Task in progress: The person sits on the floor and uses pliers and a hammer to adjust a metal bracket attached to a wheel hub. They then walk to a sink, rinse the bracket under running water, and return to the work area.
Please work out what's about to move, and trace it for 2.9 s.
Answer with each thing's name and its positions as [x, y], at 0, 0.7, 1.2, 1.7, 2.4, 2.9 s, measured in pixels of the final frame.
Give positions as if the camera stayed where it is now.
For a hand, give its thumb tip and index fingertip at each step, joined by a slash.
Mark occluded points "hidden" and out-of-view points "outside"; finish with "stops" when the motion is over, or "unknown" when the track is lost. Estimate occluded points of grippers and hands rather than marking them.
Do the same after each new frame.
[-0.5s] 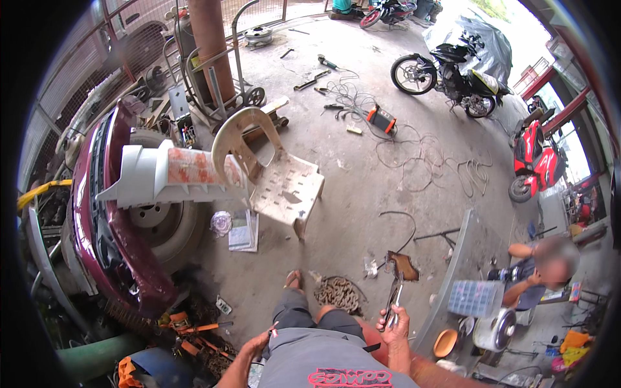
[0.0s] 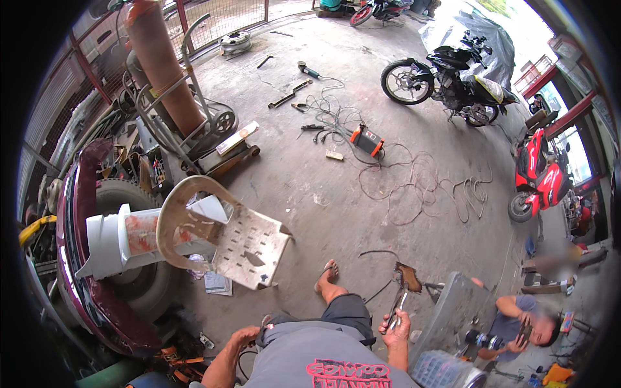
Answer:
locking pliers: [398, 307] [380, 139] [343, 74] [300, 42] [263, 20] [235, 21]
rusty flat metal bracket: [409, 277] [378, 115] [336, 61] [294, 35] [254, 20] [225, 23]
left hand: [266, 330]/[259, 339] [255, 195]/[255, 211] [226, 121]/[227, 135] [234, 113]/[236, 122] [240, 69]/[249, 71] [253, 60]/[260, 60]
right hand: [398, 310]/[396, 313] [385, 136]/[383, 143] [340, 73]/[341, 79] [300, 39]/[303, 44] [264, 18]/[267, 20] [236, 20]/[239, 21]

